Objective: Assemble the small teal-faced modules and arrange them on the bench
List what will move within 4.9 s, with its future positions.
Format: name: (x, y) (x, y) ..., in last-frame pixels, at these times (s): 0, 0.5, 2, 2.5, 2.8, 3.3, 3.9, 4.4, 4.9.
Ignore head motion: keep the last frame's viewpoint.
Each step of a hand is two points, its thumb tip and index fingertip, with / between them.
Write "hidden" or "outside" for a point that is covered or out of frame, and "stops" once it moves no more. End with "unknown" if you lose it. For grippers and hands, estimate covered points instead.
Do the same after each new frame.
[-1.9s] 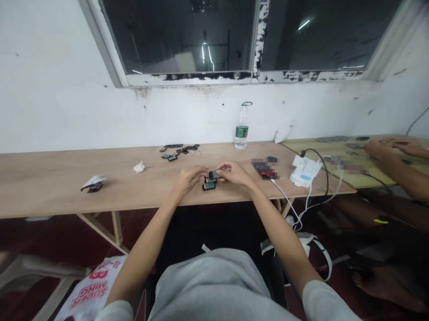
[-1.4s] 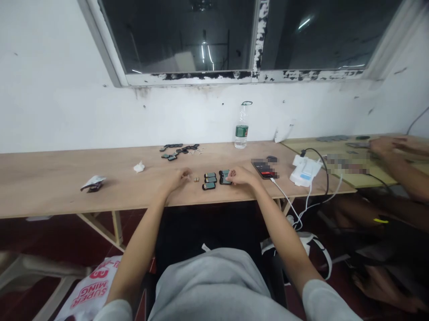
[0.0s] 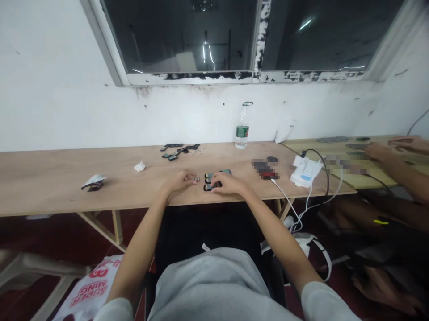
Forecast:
teal-faced black module: (210, 187) (211, 188) (212, 171) (214, 174) (212, 186) stops
left hand: (198, 182)/(197, 177) (203, 178)/(203, 174) (206, 178)/(211, 175) (198, 170)/(202, 170) (194, 183)/(195, 178) (195, 182)/(196, 179) (198, 180)/(199, 179) (204, 177)/(207, 172) (204, 178)/(208, 176)
right hand: (212, 192)/(211, 189) (215, 191)/(213, 189) (212, 173)/(211, 169) (214, 174)/(213, 171) (213, 182)/(212, 183) (214, 178)/(211, 180) (214, 180)/(213, 178) (212, 171)/(211, 170) (210, 171)/(211, 171)

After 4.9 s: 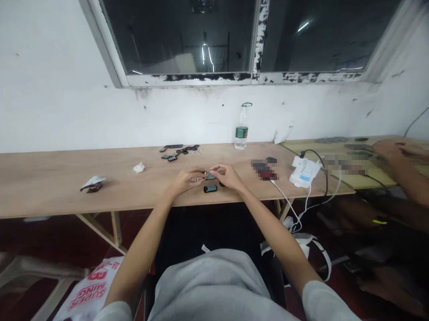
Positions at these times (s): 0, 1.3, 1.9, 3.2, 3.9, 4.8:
left hand: (204, 179)/(208, 177) (205, 180)/(207, 177) (190, 176)/(190, 178) (194, 180)/(194, 180) (204, 177)/(207, 175) (204, 179)/(208, 177)
right hand: (210, 172)/(210, 172) (210, 171)/(211, 172) (213, 178)/(213, 181) (216, 178)/(213, 176) (214, 172)/(210, 168) (211, 174)/(208, 171)

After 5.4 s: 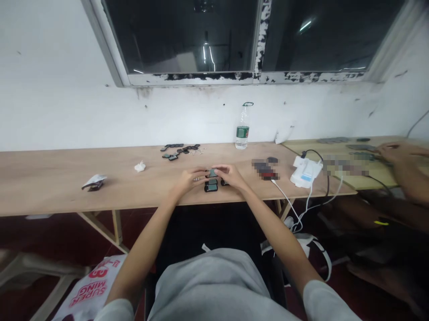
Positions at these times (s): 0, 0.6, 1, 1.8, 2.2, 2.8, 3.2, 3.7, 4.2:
teal-faced black module: (212, 173) (220, 168) (213, 175) stops
left hand: (207, 178)/(209, 175) (188, 171)/(191, 172) (188, 178)/(189, 180) (191, 183)/(192, 181) (191, 183)/(192, 181) (182, 176)/(185, 174) stops
right hand: (214, 171)/(211, 169) (223, 167)/(223, 167) (218, 173)/(214, 176) (231, 184)/(229, 183) (231, 185)/(230, 184) (240, 175)/(238, 176) (239, 177)/(237, 178) stops

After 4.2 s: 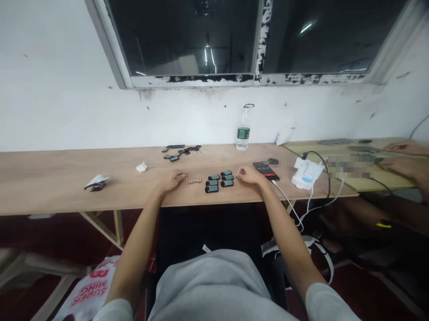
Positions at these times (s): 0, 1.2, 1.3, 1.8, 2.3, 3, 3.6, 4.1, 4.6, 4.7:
teal-faced black module: (227, 184) (226, 183) (226, 183) (223, 175) (220, 175) (217, 176) (231, 181) (228, 182) hidden hidden
left hand: (187, 175)/(188, 175) (194, 180)/(190, 178) (194, 178)/(190, 177) (208, 180)/(208, 179) (214, 180)/(218, 179) (216, 179)/(214, 176) (198, 176)/(197, 175) (195, 178)/(193, 178) (196, 183)/(195, 179) (195, 183)/(195, 180)
right hand: (238, 176)/(238, 178) (229, 187)/(233, 181) (229, 187)/(233, 181) (224, 176)/(224, 174) (219, 175)/(217, 174) (218, 176)/(215, 174) (232, 182)/(235, 179) (228, 179)/(229, 180) (212, 193)/(209, 193) (214, 193)/(209, 192)

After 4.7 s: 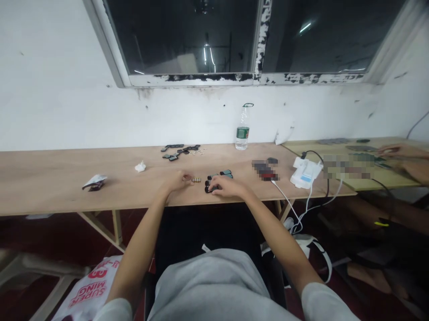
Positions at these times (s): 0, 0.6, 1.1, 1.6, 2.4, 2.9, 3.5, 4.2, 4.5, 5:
teal-faced black module: (210, 189) (211, 189) (210, 188) (210, 189) (210, 175) (211, 180) (213, 188) stops
left hand: (195, 183)/(194, 180) (193, 183)/(193, 181) (193, 183)/(190, 182) (193, 181)/(192, 180) (207, 176)/(206, 175) (209, 184)/(204, 176) (211, 190)/(211, 190) (201, 179)/(203, 177) (195, 182)/(194, 178) (195, 182)/(195, 181)
right hand: (213, 193)/(208, 192) (217, 191)/(216, 192) (214, 192)/(217, 194) (213, 191)/(209, 186) (211, 173)/(209, 171) (212, 179)/(209, 176) (216, 182)/(214, 185) (218, 179)/(212, 180) (215, 179)/(214, 181) (216, 179)/(212, 175)

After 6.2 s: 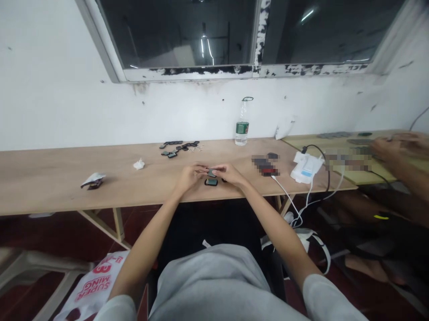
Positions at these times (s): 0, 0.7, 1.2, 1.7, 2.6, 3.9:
teal-faced black module: (211, 172) (211, 172) (211, 172) (212, 169) (211, 155) (210, 168)
left hand: (207, 173)/(209, 173) (203, 176)/(203, 173) (200, 179)/(199, 174) (197, 177)/(196, 177) (206, 155)/(209, 153) (211, 170)/(209, 168)
right hand: (211, 173)/(208, 171) (216, 173)/(214, 173) (218, 172)/(212, 173) (212, 171)/(217, 174) (212, 152)/(212, 153) (226, 171)/(225, 168)

